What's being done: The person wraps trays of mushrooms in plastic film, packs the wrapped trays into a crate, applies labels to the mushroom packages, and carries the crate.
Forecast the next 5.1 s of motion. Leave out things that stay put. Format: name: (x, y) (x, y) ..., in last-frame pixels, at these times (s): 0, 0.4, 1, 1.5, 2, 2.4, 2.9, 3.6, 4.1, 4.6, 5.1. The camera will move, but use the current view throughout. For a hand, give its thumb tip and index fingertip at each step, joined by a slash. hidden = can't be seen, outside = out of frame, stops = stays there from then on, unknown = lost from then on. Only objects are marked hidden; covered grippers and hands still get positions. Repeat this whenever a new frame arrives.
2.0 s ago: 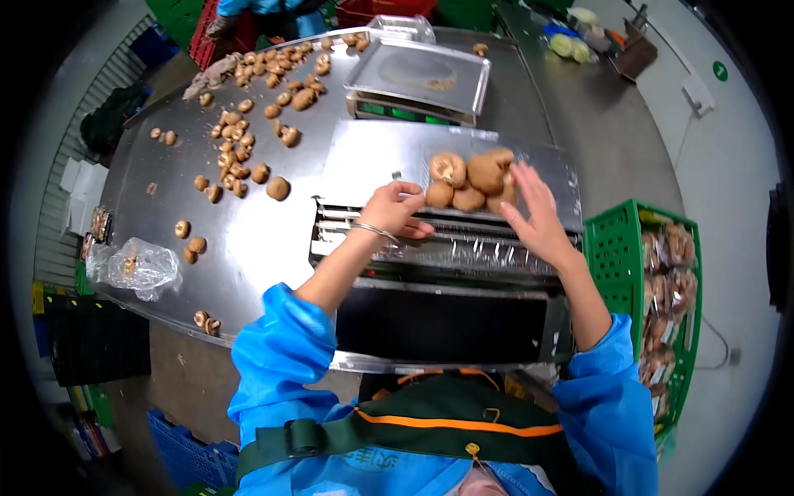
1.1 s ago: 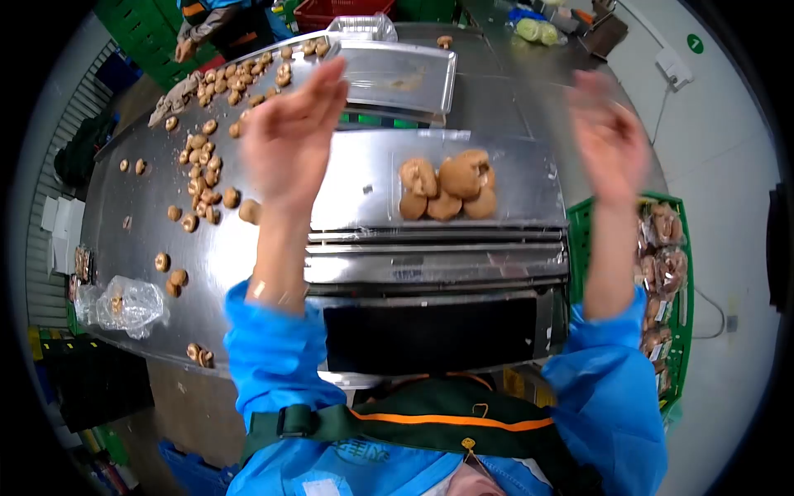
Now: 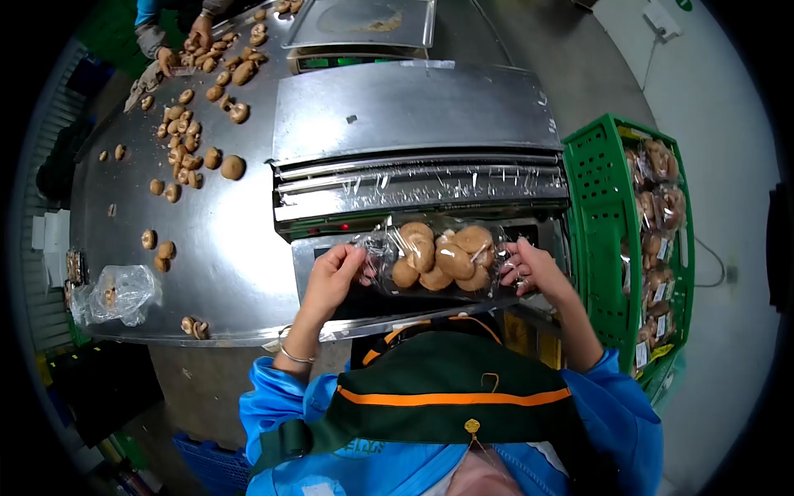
clear tray of mushrooms: (442, 258) (422, 339) (664, 241) hidden hidden hidden hidden hidden hidden hidden hidden
small cluster of mushrooms: (195, 327) (195, 327) (195, 327) (195, 327) (175, 222) hidden hidden hidden hidden hidden hidden
pair of brown mushrooms: (164, 255) (164, 255) (164, 255) (164, 255) (160, 260) (167, 208) hidden hidden hidden hidden hidden
brown mushroom with stem: hidden hidden hidden hidden hidden hidden (171, 181) (125, 277) hidden hidden hidden
left hand: (360, 249)/(367, 259) (355, 326)/(366, 332) (596, 292)/(605, 277) (232, 319)/(215, 318) (180, 248)/(153, 238) (181, 218)/(152, 198) (191, 190)/(166, 167) (113, 273)/(118, 269) (117, 244)/(100, 245) (165, 143)/(168, 141) (180, 127)/(170, 123)
right hand: (519, 239)/(503, 251) (488, 326)/(484, 320) (702, 256)/(691, 236) (642, 165)/(637, 164) (204, 188)/(190, 163) (198, 184)/(230, 155) (188, 149)/(196, 144) (167, 209)/(161, 202) (208, 172)/(193, 142) (223, 91)/(220, 70) (218, 110)/(210, 108)

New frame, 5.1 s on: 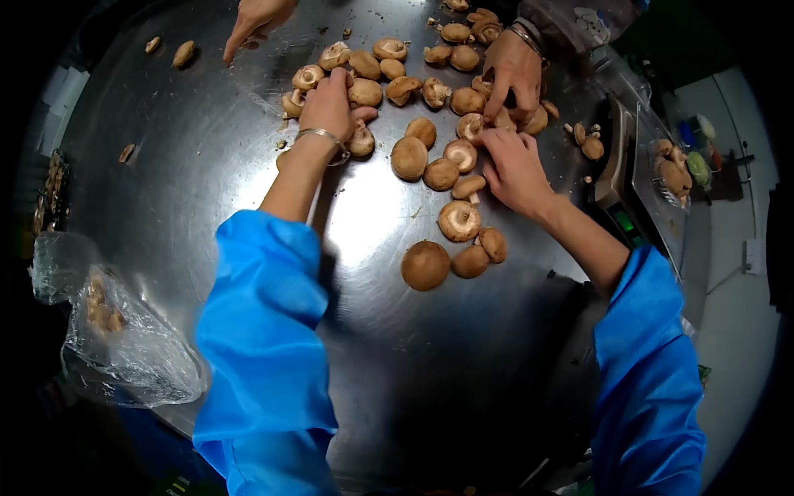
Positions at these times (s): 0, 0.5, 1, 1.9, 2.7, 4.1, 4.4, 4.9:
clear tray of mushrooms: (671, 171) (671, 171) (671, 171) (666, 169) (689, 326) (694, 394) (691, 398) (650, 485)
clear plastic film: (619, 413) (619, 413) (619, 413) (619, 413) (619, 413) (678, 354) (636, 360) (625, 420)
left hand: (367, 107)/(348, 83) (331, 413)/(347, 367) (504, 164)/(483, 102) (564, 310)/(579, 285) (679, 359)/(647, 391) (734, 351)/(730, 346) (693, 359)/(680, 348) (640, 486)/(632, 472)
right hand: (491, 163)/(480, 146) (500, 150)/(511, 122) (507, 281)/(484, 244) (691, 196)/(687, 199) (696, 356)/(695, 350) (741, 353)/(743, 347) (701, 361)/(691, 349) (665, 457)/(655, 447)

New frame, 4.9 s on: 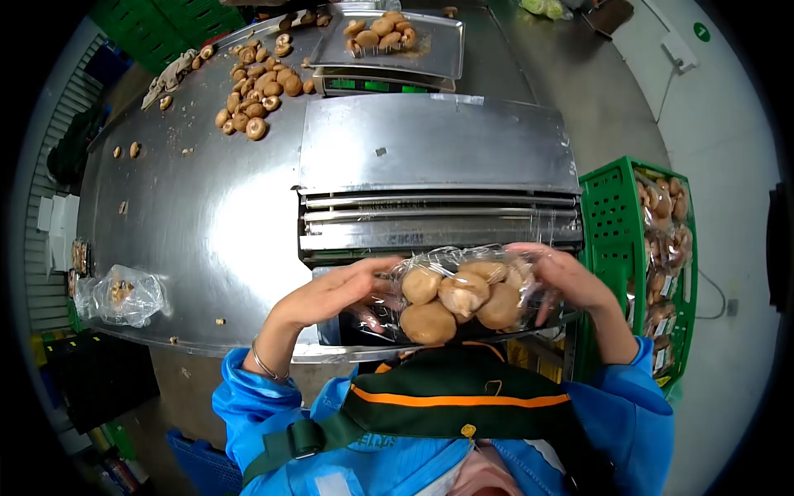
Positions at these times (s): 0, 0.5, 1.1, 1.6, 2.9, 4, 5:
clear tray of mushrooms: (462, 298) (440, 335) (537, 352) (649, 263) hidden (660, 258) (660, 258)
clear tray of mushrooms: (380, 35) (380, 35) (380, 35) (380, 35) (446, 96) (466, 145) (476, 180)
clear plastic film: (447, 236) (455, 227) (455, 227) (455, 227) (455, 227) (455, 229) (459, 214)
left hand: (381, 279)/(401, 273) (328, 308)/(345, 319) (541, 357)/(544, 348) (476, 73)/(477, 65) (387, 86)/(388, 92) (356, 229)/(351, 246) (417, 132)/(433, 146)
right hand: (536, 261)/(511, 254) (554, 314)/(551, 309) (581, 378)/(560, 338) (671, 276)/(664, 279) (649, 210)/(670, 201) (554, 235)/(556, 248) (533, 143)/(507, 166)

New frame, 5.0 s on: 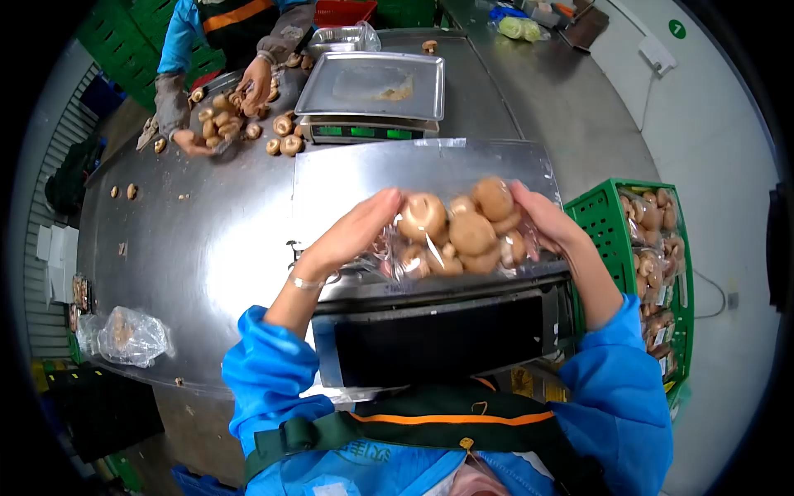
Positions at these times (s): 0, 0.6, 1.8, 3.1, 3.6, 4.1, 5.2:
clear tray of mushrooms: (459, 231) (455, 334) (684, 321) (683, 285) hidden hidden hidden
clear tray of mushrooms: hidden hidden (375, 76) (375, 76) (375, 76) (364, 80) (445, 194)
clear plastic film: (447, 260) (422, 275) (422, 275) (422, 275) (422, 275) (422, 275) (441, 273)
left hand: (399, 192)/(417, 200) (359, 316)/(371, 328) (679, 272)/(682, 261) (648, 246)/(664, 232) (640, 215)/(647, 205) (256, 340)/(257, 332) (335, 254)/(318, 250)
right hand: (513, 185)/(491, 209) (536, 316)/(529, 315) (710, 325)/(700, 317) (671, 274)/(683, 257) (668, 233)/(671, 209) (406, 80)/(406, 82) (544, 255)/(546, 251)

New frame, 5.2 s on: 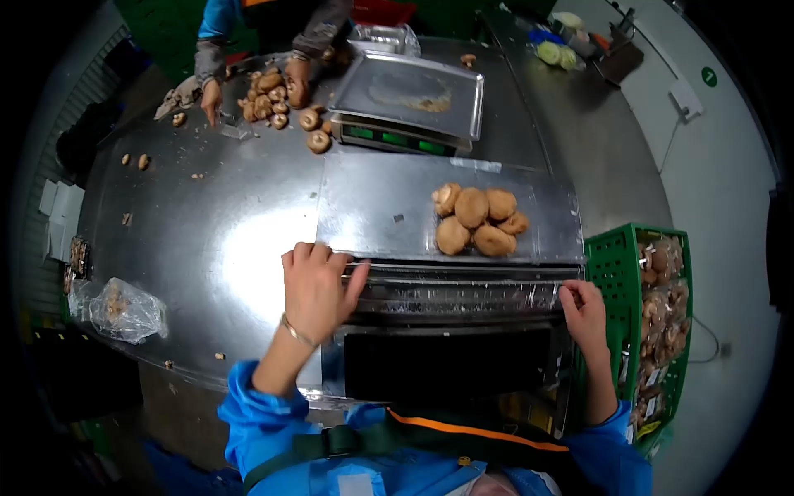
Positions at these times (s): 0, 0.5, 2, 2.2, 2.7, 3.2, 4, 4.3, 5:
clear tray of mushrooms: (478, 221) (478, 221) (461, 355) (448, 402) (485, 427) (656, 380) (657, 379) hidden hidden
clear tray of mushrooms: hidden hidden (396, 81) (396, 81) (396, 81) (396, 81) (396, 81) (396, 81) (414, 73)
clear plastic film: (459, 296) (461, 317) (463, 291) stops
left hand: (364, 268)/(345, 262) (368, 318)/(356, 342) (394, 343)/(402, 357) (343, 377)/(358, 389) (523, 412)/(525, 414) (635, 366)/(642, 358) (398, 240)/(400, 239) (355, 103)/(355, 103) (365, 86)/(368, 80)
right hand: (564, 292)/(565, 288) (563, 323)/(567, 331) (530, 352)/(522, 346) (561, 381)/(557, 373) (539, 442)/(520, 414) (682, 385)/(674, 378) (676, 378)/(671, 375) (687, 368)/(691, 376) (614, 240)/(616, 223)

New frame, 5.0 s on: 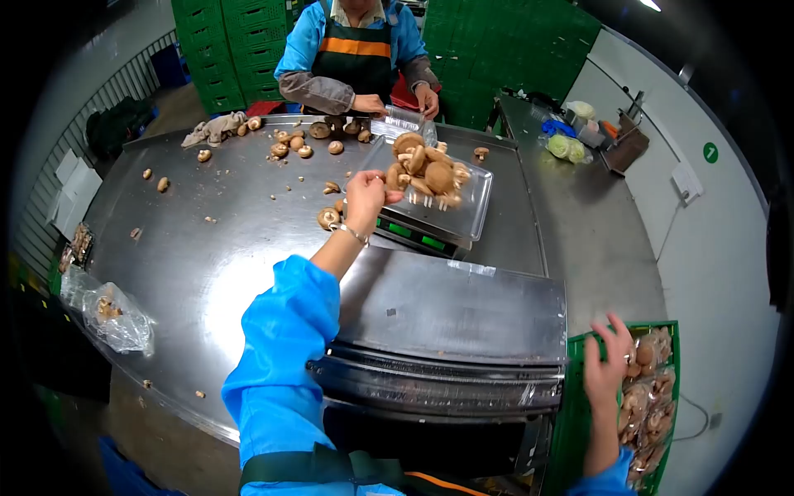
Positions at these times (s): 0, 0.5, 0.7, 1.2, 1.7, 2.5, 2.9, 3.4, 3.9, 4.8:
clear tray of mushrooms: (426, 172) (456, 323) (469, 324) (475, 323) (475, 323) (478, 366) (442, 444) (411, 490) (529, 494) (632, 442)
clear plastic film: (447, 391) (447, 391) (447, 391) (445, 383) (470, 446) (469, 356) (449, 375) (449, 375) (449, 375) hidden
left hand: (378, 180)/(382, 174) (420, 338)/(398, 301) (457, 356)/(454, 291) (366, 388)/(343, 383) (283, 409)/(291, 435) (431, 329)/(440, 332) (376, 425)/(381, 435) (364, 481)/(372, 481) outside/(537, 482) (629, 442)/(642, 438)
right hand: (592, 344)/(596, 328) (457, 336)/(460, 294) (496, 313)/(501, 281) (534, 392)/(548, 395) (621, 427)/(618, 448) (550, 337)/(518, 350) (511, 441)/(497, 436) (457, 489)/(454, 480) outside/(582, 495) (651, 460)/(657, 454)

